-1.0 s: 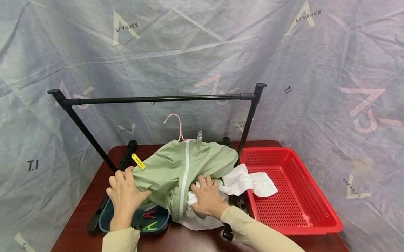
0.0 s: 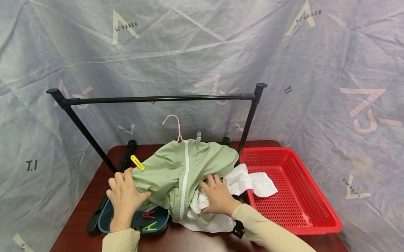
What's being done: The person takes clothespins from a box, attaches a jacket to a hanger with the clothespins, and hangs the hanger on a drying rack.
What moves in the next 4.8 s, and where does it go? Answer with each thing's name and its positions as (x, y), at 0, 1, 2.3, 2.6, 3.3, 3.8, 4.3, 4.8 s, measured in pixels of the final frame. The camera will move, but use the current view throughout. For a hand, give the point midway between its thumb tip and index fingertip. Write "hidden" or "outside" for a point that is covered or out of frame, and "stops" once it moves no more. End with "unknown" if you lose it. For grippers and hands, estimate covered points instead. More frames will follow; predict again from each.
right hand: (202, 201) (216, 206) (250, 180) (254, 179) (257, 186) stops

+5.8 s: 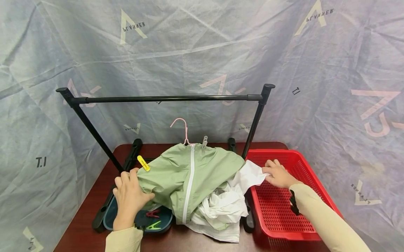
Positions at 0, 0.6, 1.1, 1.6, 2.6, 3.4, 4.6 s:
right hand: (266, 178) (251, 176) (236, 182) (223, 196) (219, 194) (225, 172) (222, 166)

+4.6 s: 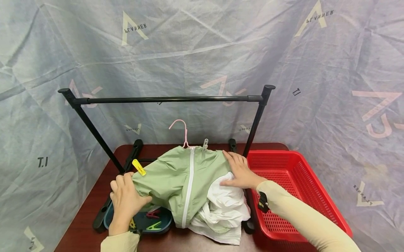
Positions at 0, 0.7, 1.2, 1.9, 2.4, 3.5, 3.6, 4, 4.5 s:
left hand: (142, 186) (142, 185) (142, 184) (143, 184) (144, 183) (144, 183) (143, 182) (143, 179) (139, 176)

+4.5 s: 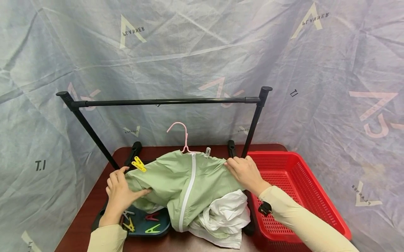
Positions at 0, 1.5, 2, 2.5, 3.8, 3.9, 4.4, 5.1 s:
green and white jacket pinned to a pink hanger: (191, 190) (193, 188) (194, 187) (195, 186) (199, 181) (200, 181) (201, 179) (205, 174)
left hand: (138, 179) (109, 159) (103, 149) (102, 143) (98, 140) stops
right hand: (228, 166) (234, 165) (237, 165) (238, 164) (246, 159) (246, 158) (249, 155) (255, 149)

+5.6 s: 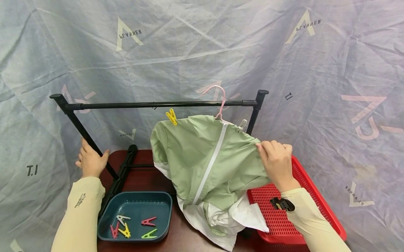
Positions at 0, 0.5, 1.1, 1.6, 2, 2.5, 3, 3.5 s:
green and white jacket pinned to a pink hanger: (208, 170) (209, 165) (209, 166) (207, 167) (204, 168) (202, 171) (200, 172) (199, 173)
right hand: (260, 147) (262, 145) (259, 147) (254, 152) (248, 154) (241, 157) (238, 159) (237, 160)

